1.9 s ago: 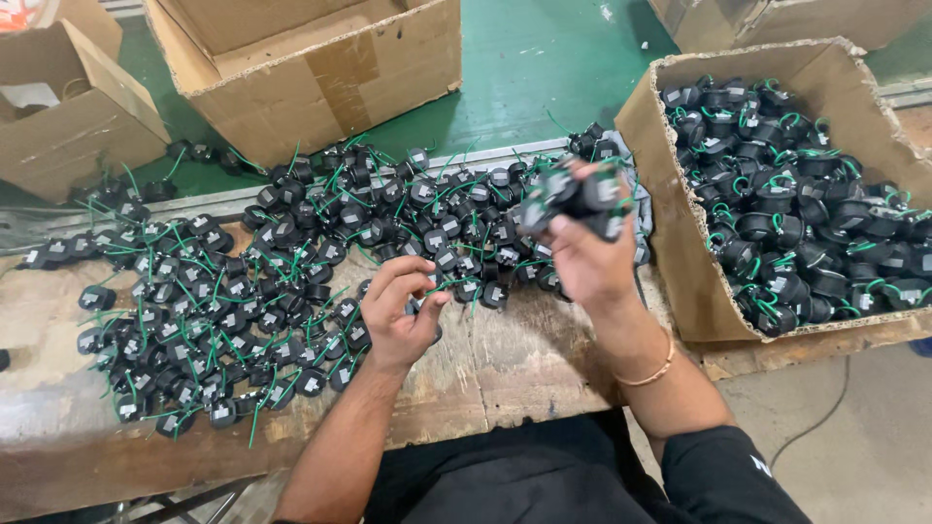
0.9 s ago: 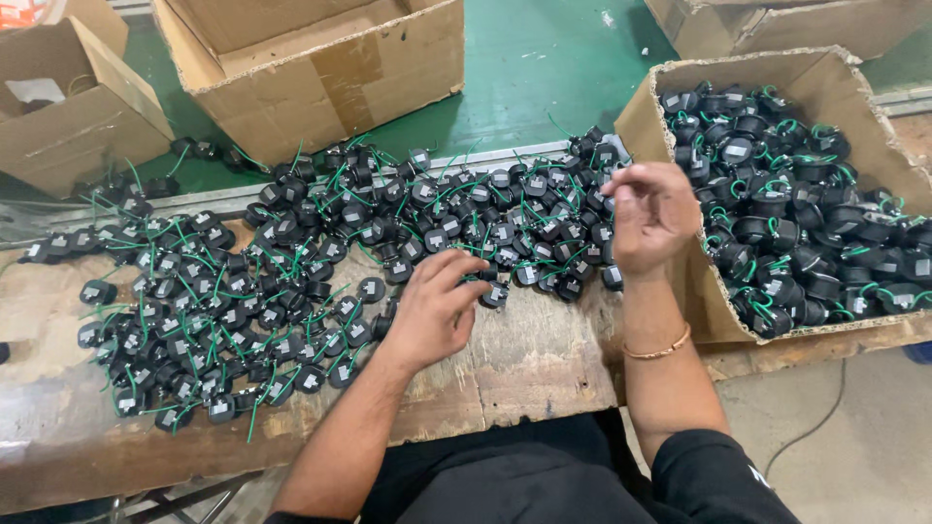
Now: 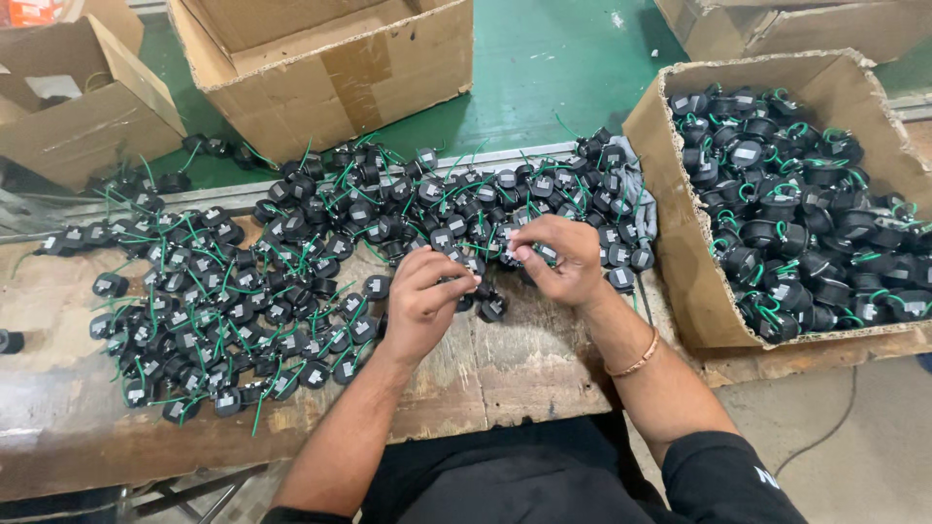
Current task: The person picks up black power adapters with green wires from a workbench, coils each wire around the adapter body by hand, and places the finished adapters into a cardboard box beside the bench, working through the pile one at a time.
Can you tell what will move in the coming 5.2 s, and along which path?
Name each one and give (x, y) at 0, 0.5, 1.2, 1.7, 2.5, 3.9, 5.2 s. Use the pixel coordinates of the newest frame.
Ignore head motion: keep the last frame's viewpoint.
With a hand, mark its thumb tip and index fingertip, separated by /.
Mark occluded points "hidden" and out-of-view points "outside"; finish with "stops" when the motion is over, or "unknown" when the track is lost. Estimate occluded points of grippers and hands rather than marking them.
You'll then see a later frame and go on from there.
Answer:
black adapter with green wire: (463, 295) (458, 308) (471, 282) (475, 277) (520, 244) (489, 296) (489, 295)
left hand: (458, 290)/(472, 281) (445, 288)/(438, 283) (464, 297)/(452, 284) (455, 290)/(451, 274) (472, 287)/(459, 273) (466, 290)/(448, 282) (435, 280)/(441, 271)
right hand: (520, 247)/(516, 237) (480, 338)/(459, 294) (480, 300)/(467, 262) (483, 299)/(472, 265) (500, 256)/(508, 228) (470, 310)/(455, 277) (464, 333)/(454, 279)

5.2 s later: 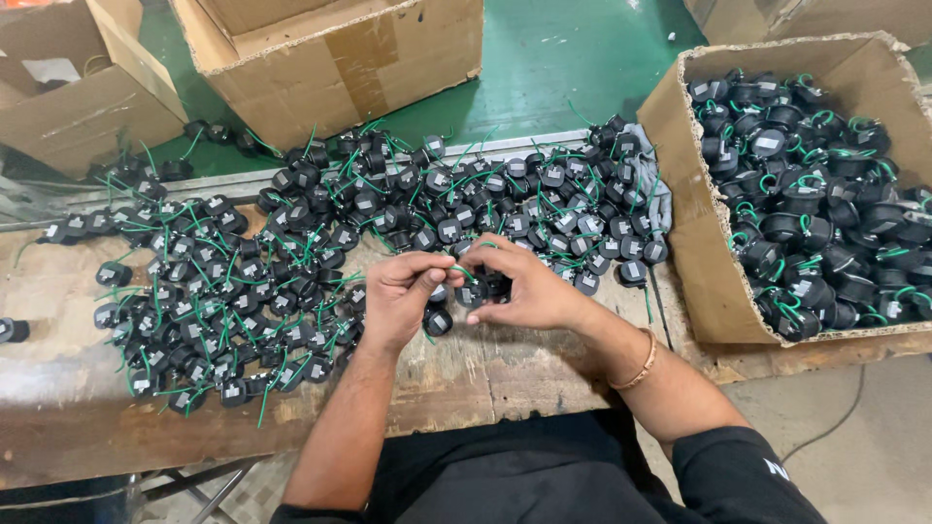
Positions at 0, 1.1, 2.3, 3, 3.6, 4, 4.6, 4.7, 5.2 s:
black adapter with green wire: (497, 287) (533, 224) hidden hidden (535, 227) (468, 303) (480, 287) (471, 296) hidden
black adapter with green wire: (470, 291) (553, 205) (500, 280) (529, 269) (574, 215) (458, 293) (471, 277) (462, 287) hidden
black adapter with green wire: hidden (476, 271) (467, 276) (495, 258) (560, 192) (494, 273) (518, 262) (512, 273) (561, 199)
black adapter with green wire: (498, 298) (498, 298) (498, 298) (498, 298) (484, 284) (462, 267) (493, 251) (484, 264) (525, 222)
left hand: (441, 271)/(447, 262) (464, 286)/(448, 260) (439, 269)/(446, 254) (469, 273)/(456, 275) (476, 285)/(471, 276) (453, 275)/(445, 268) (461, 284)/(449, 274) (461, 280)/(442, 278) (462, 340)/(456, 301)
right hand: (471, 325)/(461, 271) (574, 221)/(545, 190) (469, 303)/(468, 259) (491, 280)/(495, 243) (564, 203)/(553, 175) (474, 286)/(454, 251) (490, 278)/(482, 238) (478, 291)/(470, 253) (544, 225)/(548, 180)

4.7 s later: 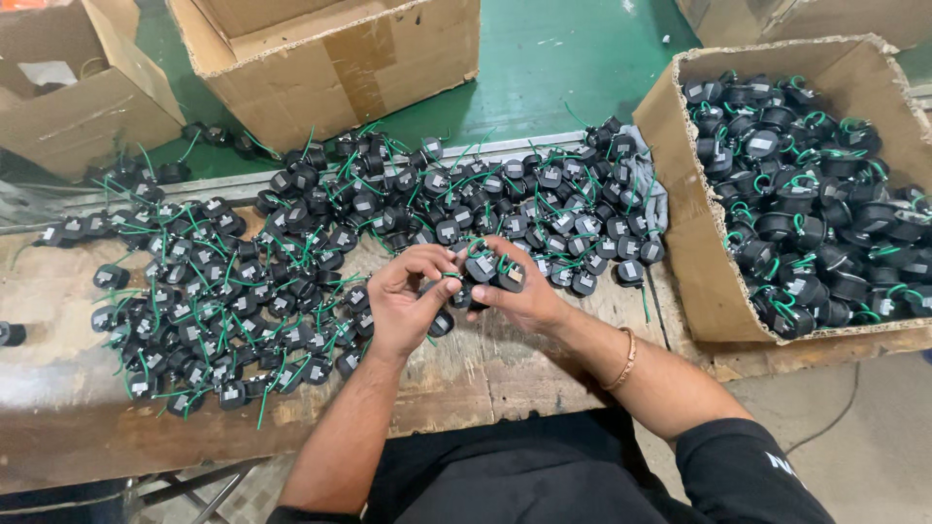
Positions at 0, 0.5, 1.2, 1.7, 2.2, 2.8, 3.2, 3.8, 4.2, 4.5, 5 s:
black adapter with green wire: (510, 274) (558, 200) (776, 87) hidden hidden hidden hidden hidden hidden hidden hidden
black adapter with green wire: (482, 265) (523, 223) (748, 95) hidden hidden hidden hidden hidden hidden hidden hidden
black adapter with green wire: (440, 323) (440, 312) (444, 314) (444, 272) (394, 256) (422, 254) (430, 277) (436, 264) (454, 239) (551, 165) (512, 208)
black adapter with green wire: hidden hidden hidden hidden hidden hidden hidden hidden (453, 278) (452, 278) (449, 258)
left hand: (459, 281)/(440, 279) (460, 341)/(454, 302) (448, 345)/(451, 308) (462, 293)/(446, 259) (422, 266)/(386, 272) (416, 273)/(393, 246) (378, 254)/(389, 234) (423, 260)/(411, 255) (434, 259)/(420, 251) (467, 301)/(452, 261) (433, 269)/(438, 253)
right hand: (476, 292)/(468, 254) (541, 226)/(545, 182) (820, 57)/(812, 44) (881, 66)/(900, 28) (449, 290)/(402, 228) (426, 281)/(415, 241) (443, 303)/(422, 267) (448, 282)/(428, 246) (465, 258)/(452, 220) (527, 194)/(530, 116) (500, 232)/(479, 210)

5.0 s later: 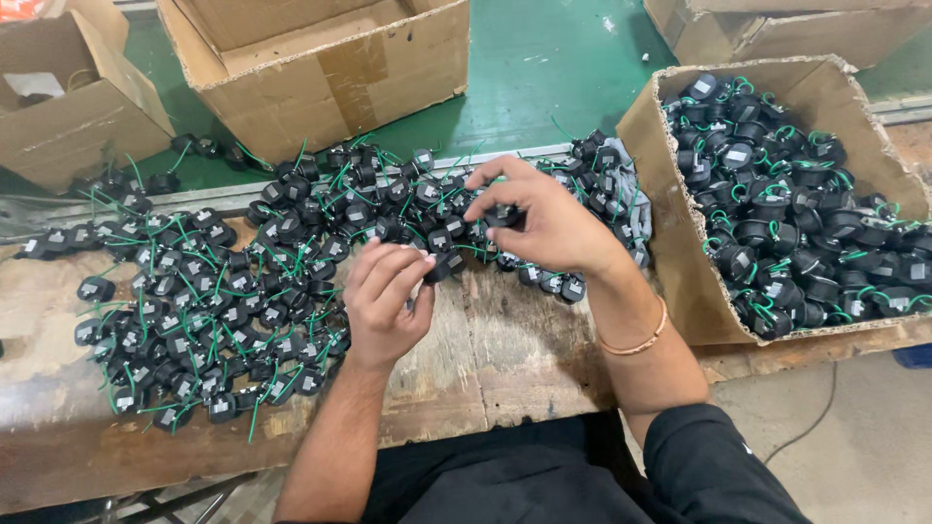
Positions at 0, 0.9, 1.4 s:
left hand: (425, 279)/(430, 262) (392, 266)/(390, 247) (409, 267)/(400, 258)
right hand: (491, 241)/(471, 219) (445, 308)/(429, 268) (432, 294)/(432, 247)

